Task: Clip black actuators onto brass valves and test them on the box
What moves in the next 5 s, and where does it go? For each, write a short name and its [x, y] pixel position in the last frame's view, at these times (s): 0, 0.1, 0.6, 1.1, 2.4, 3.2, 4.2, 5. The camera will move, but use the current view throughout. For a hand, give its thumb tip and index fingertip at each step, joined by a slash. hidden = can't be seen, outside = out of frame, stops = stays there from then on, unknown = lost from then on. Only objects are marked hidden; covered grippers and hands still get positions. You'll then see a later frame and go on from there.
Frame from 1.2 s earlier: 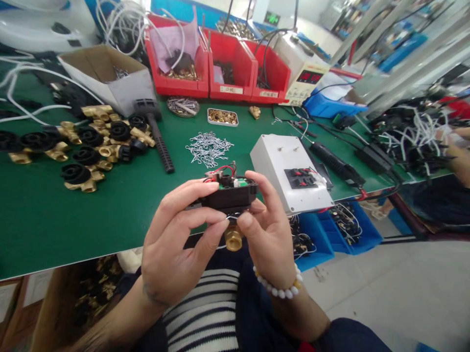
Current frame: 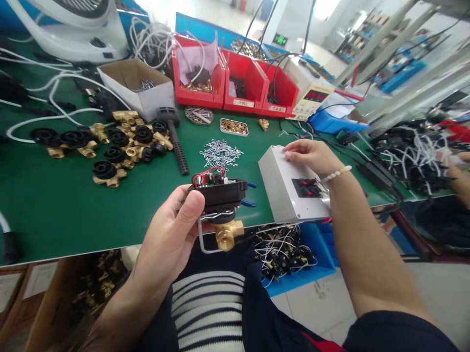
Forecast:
black actuator with brass valve attached: [219, 202] [220, 206] [225, 210] [229, 215] [235, 228] [233, 225] [215, 199] [209, 198]
left hand: [201, 187]/[213, 189] [201, 191]/[213, 192] [213, 216]/[208, 187] [223, 231]/[212, 192] [241, 250]/[222, 197] [238, 245]/[212, 192] [190, 184]/[210, 186] [181, 183]/[211, 188]
right hand: [281, 158]/[282, 155] [282, 157]/[283, 154] [285, 151]/[284, 154] [284, 150]/[284, 154] [287, 144]/[289, 159] [286, 143]/[289, 159] [289, 140]/[287, 159] [284, 145]/[288, 158]

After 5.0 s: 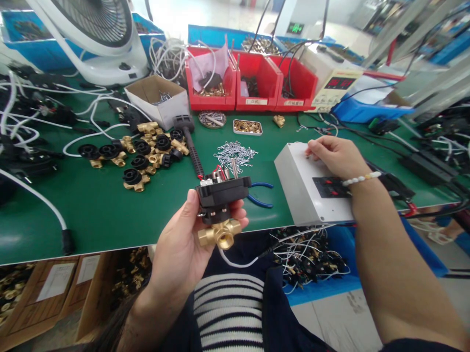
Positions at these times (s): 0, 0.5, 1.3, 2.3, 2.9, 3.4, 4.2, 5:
black actuator with brass valve attached: [222, 200] [222, 200] [221, 199] [195, 208] [189, 222] [189, 224] [224, 200] [230, 199]
left hand: [196, 186]/[223, 191] [194, 188]/[227, 191] [193, 190]/[228, 188] [202, 202]/[220, 193] [209, 207]/[229, 206] [197, 205]/[229, 210] [199, 192]/[226, 186] [215, 186]/[225, 183]
right hand: [302, 141]/[307, 154] [302, 143]/[308, 154] [305, 145]/[307, 153] [299, 155]/[305, 154] [302, 151]/[305, 152] [302, 147]/[306, 151] [303, 148]/[305, 152] [332, 158]/[331, 139]

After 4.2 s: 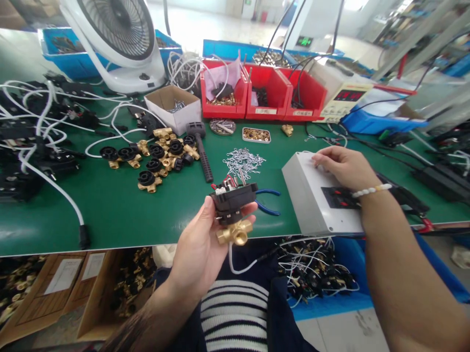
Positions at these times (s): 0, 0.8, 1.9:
white test cable with black connector: [280, 247] [280, 247] [300, 261]
left hand: [211, 196]/[237, 192] [228, 192]/[236, 189] unknown
right hand: [312, 158]/[314, 161] [342, 170]/[341, 151] [259, 269]/[257, 262]

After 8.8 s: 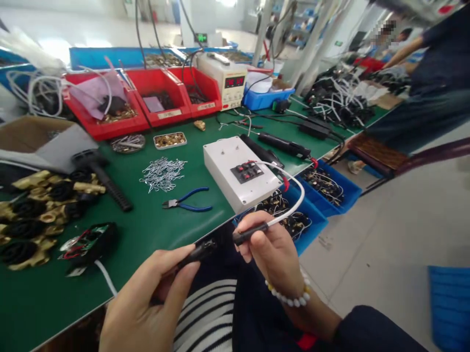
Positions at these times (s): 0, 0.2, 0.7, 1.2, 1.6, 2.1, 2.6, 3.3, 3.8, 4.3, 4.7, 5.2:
black actuator with white cable: [92, 246] [92, 246] [92, 246] [92, 246] [92, 246] [113, 247] [134, 262] [116, 281] [131, 241] [124, 239] stops
brass valve with black collar: [23, 253] [23, 253] [23, 253] [23, 253] [23, 253] [23, 253] [23, 253] [23, 253] [23, 253] [31, 251] [123, 256] [140, 268]
white test cable with black connector: [268, 225] [237, 229] [212, 237] [206, 235] [226, 245] [177, 253] [177, 253] [177, 253] [177, 253] [177, 253] [177, 253] hidden
left hand: [191, 265]/[190, 254] [193, 260]/[195, 252] [180, 266]/[193, 262] [184, 264]/[188, 255] [107, 255]/[109, 237] [116, 252]/[91, 236] [151, 277]/[108, 242] [151, 293]/[106, 254] [142, 239]/[134, 218] [47, 249]/[32, 239] [127, 265]/[107, 245] [148, 279]/[130, 253]
right hand: [254, 233]/[240, 230] [238, 239]/[225, 235] [228, 243]/[216, 238] [216, 239]/[211, 239] [227, 241]/[225, 251] [229, 141]/[231, 141] [215, 139]/[224, 152] [216, 141]/[227, 154] [223, 144]/[227, 153] [252, 139]/[246, 136] [151, 265]/[147, 234] [149, 271]/[141, 262]

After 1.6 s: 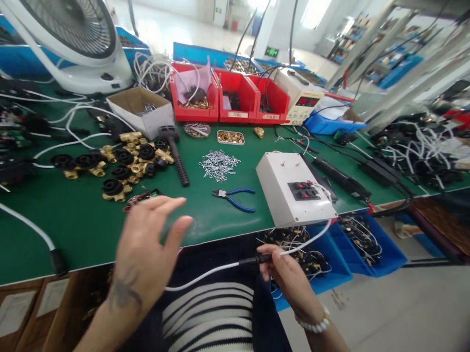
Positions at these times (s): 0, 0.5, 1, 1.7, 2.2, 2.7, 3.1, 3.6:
black actuator with white cable: [143, 198] [175, 212] [210, 234] [212, 245] [199, 215] [201, 211] stops
brass valve with black collar: [116, 190] [116, 190] [116, 190] [116, 190] [116, 190] [119, 190] [196, 224] [215, 241]
white test cable with black connector: [281, 254] [250, 243] [250, 243] [250, 243] [250, 243] [250, 243] [250, 243] hidden
left hand: [186, 218]/[184, 204] [181, 217]/[164, 196] [214, 252]/[201, 209] [217, 267]/[203, 219] [200, 216]/[195, 195] [128, 193]/[120, 181] [196, 234]/[190, 210] [222, 254]/[214, 225]
right hand: [270, 250]/[259, 258] [308, 158]/[306, 158] [286, 151]/[284, 165] [286, 153]/[288, 168] [287, 157]/[288, 167] [344, 165]/[337, 160] [222, 243]/[215, 214] [228, 248]/[217, 236]

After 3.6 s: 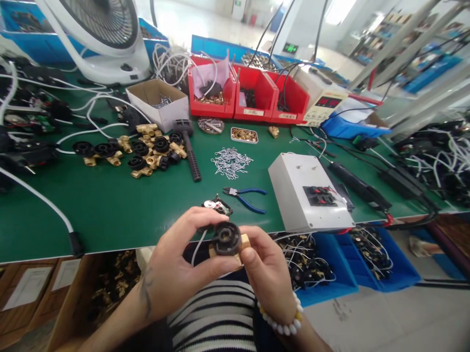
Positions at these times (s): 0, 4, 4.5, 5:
black actuator with white cable: [217, 207] [190, 193] [193, 195] [207, 204]
brass valve with black collar: [228, 241] [228, 271] [209, 232] [216, 235]
left hand: [235, 255]/[229, 225] [166, 182]/[188, 177] [170, 194]/[184, 171] [199, 206]/[202, 173]
right hand: [243, 249]/[231, 236] [223, 274]/[206, 256] [214, 241]/[209, 218] [213, 240]/[215, 217]

